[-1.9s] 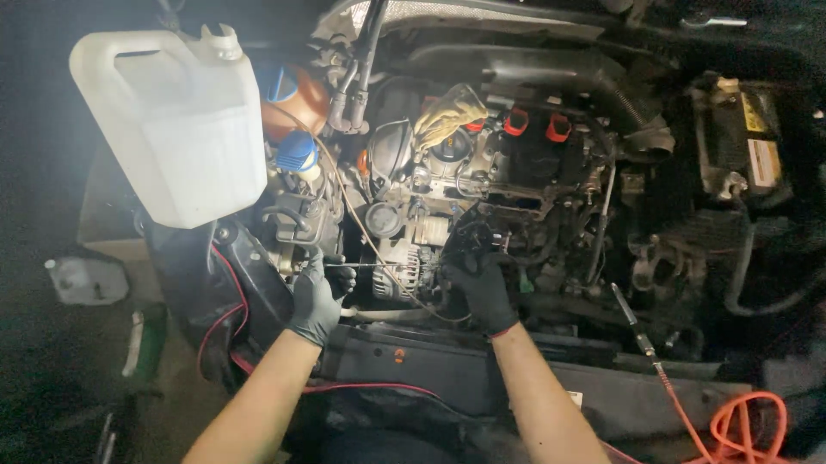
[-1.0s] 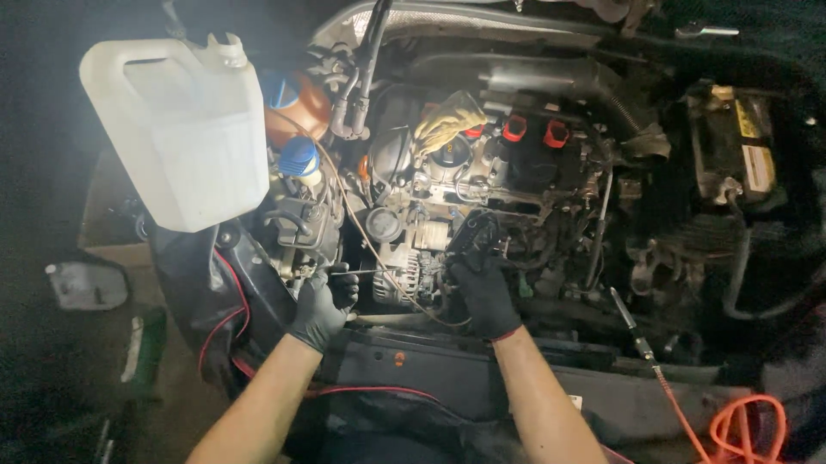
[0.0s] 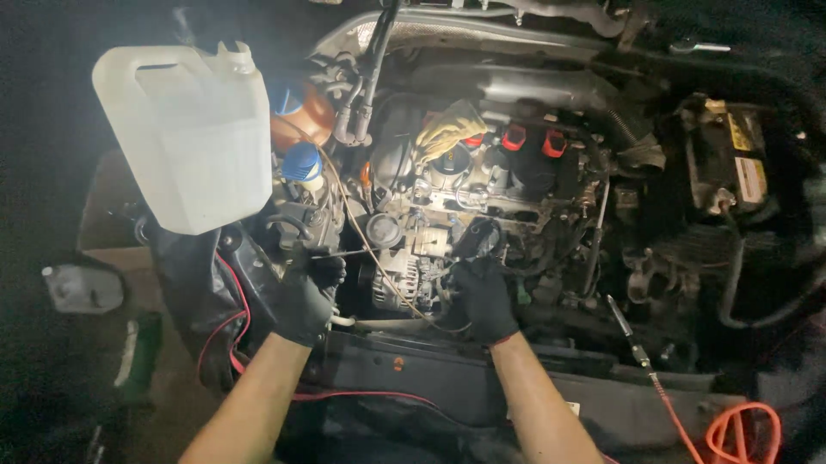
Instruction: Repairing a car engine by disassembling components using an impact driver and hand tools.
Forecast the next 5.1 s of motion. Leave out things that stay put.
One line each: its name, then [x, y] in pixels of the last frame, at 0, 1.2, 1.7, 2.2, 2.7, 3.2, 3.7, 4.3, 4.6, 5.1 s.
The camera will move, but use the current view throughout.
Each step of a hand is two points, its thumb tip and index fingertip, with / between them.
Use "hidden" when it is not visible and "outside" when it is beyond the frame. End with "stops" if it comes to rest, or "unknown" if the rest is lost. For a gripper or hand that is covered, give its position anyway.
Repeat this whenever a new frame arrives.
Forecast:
thin metal pick tool: [338, 255] [452, 272] [411, 306] [423, 277] [434, 276] [428, 277] [423, 278] [436, 283] [391, 258] hidden
black LED work light: [478, 242] [502, 243] [523, 241] [472, 241] [474, 239] [479, 242] [488, 240] [489, 242] [479, 245] [475, 242]
dirty yellow rag: [448, 130] [471, 247] [483, 247] [443, 255] [443, 269] [445, 258] [451, 263] [452, 266] [447, 271] [449, 283]
left hand: [328, 241]/[342, 242] [468, 279]/[464, 275] [393, 330]/[409, 300] [430, 305]/[427, 284] [445, 282]/[436, 284] [448, 289]/[437, 289] [428, 274]/[430, 284] [422, 286]/[427, 280] [398, 258]/[401, 250] [411, 221]/[406, 222]
right hand: [466, 267]/[478, 273] [470, 261]/[478, 266] [493, 257]/[490, 246] [449, 272]/[465, 279] [456, 263]/[456, 253] [451, 274]/[473, 282] [448, 260]/[471, 268] [454, 261]/[478, 281] [454, 255]/[469, 264] [468, 255]/[466, 247]

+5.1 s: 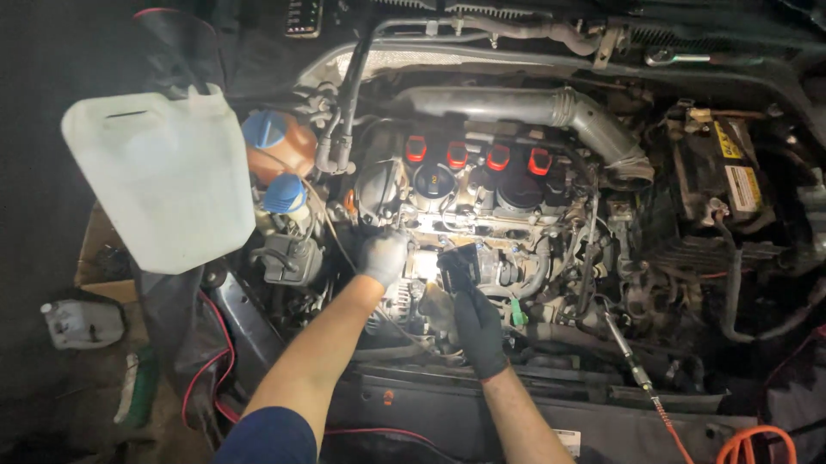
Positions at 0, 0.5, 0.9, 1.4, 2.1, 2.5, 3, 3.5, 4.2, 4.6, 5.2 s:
left hand: [402, 244]/[396, 245] [402, 237]/[400, 238] [403, 245]/[402, 252] [397, 244]/[395, 250] [419, 253]/[422, 230] [409, 267]/[411, 255] [412, 258]/[412, 249] [409, 252]/[409, 244] [405, 257]/[402, 255] [406, 255]/[403, 256] [397, 263]/[398, 255]
right hand: [453, 282]/[451, 273] [469, 295]/[457, 299] [463, 283]/[452, 288] [464, 277]/[451, 282] [465, 281]/[446, 289] [468, 296]/[454, 305] [467, 282]/[452, 288] [466, 286]/[453, 288] [460, 287]/[446, 293] [462, 297]/[452, 308] [463, 283]/[448, 293]

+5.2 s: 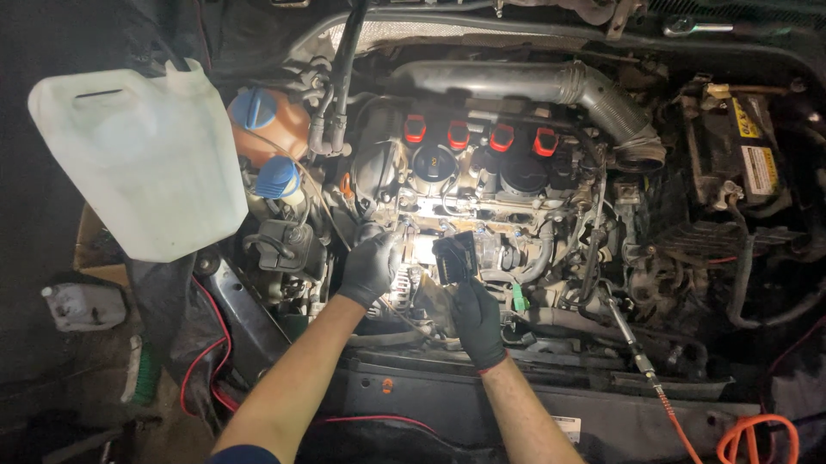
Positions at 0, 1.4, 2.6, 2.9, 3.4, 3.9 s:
thin metal pick tool: [399, 237] [284, 332] [311, 338] [324, 291] [380, 241] [390, 233]
black LED work light: [456, 258] [487, 272] [488, 258] [440, 269] [447, 281] [440, 287]
dirty yellow rag: [438, 300] [448, 296] [448, 299] [439, 319] [429, 321] hidden
left hand: [397, 247]/[398, 238] [233, 331]/[252, 333] [291, 331]/[296, 334] [320, 291]/[319, 281] [386, 246]/[383, 233] [398, 233]/[395, 223]
right hand: [465, 268]/[450, 279] [460, 312]/[468, 297] [461, 286]/[464, 279] [439, 308]/[435, 286] [446, 316]/[446, 313] [442, 319]/[442, 319]

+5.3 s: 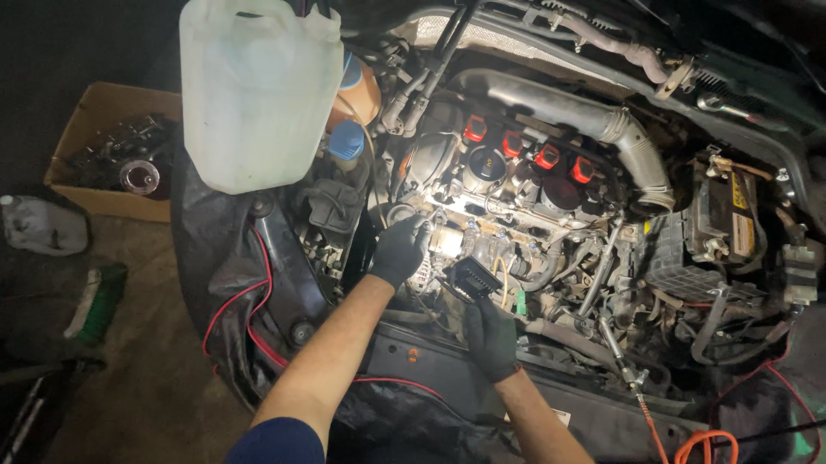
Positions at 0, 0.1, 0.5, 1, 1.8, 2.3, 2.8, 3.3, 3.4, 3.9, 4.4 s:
thin metal pick tool: [425, 223] [424, 220] [426, 225] [429, 227] [430, 224] [427, 222] [351, 289] [173, 447] outside outside outside
black LED work light: [474, 280] [473, 278] [474, 279] [475, 279] [476, 277] [474, 277] [465, 265] [416, 239] [419, 242] [373, 304] hidden
left hand: [428, 224]/[424, 215] [426, 223]/[423, 214] [430, 226]/[429, 217] [433, 231]/[431, 223] [431, 228]/[431, 220] [431, 225]/[429, 218] [412, 229]/[410, 219] [69, 462]/[165, 442] outside outside outside
right hand: [473, 307]/[469, 308] [473, 307]/[469, 306] [475, 309]/[470, 304] [476, 304]/[471, 304] [478, 303]/[469, 297] [477, 306]/[470, 299] [457, 290]/[461, 277] [423, 249]/[433, 242] [424, 250]/[437, 243] [325, 317]/[311, 289] outside

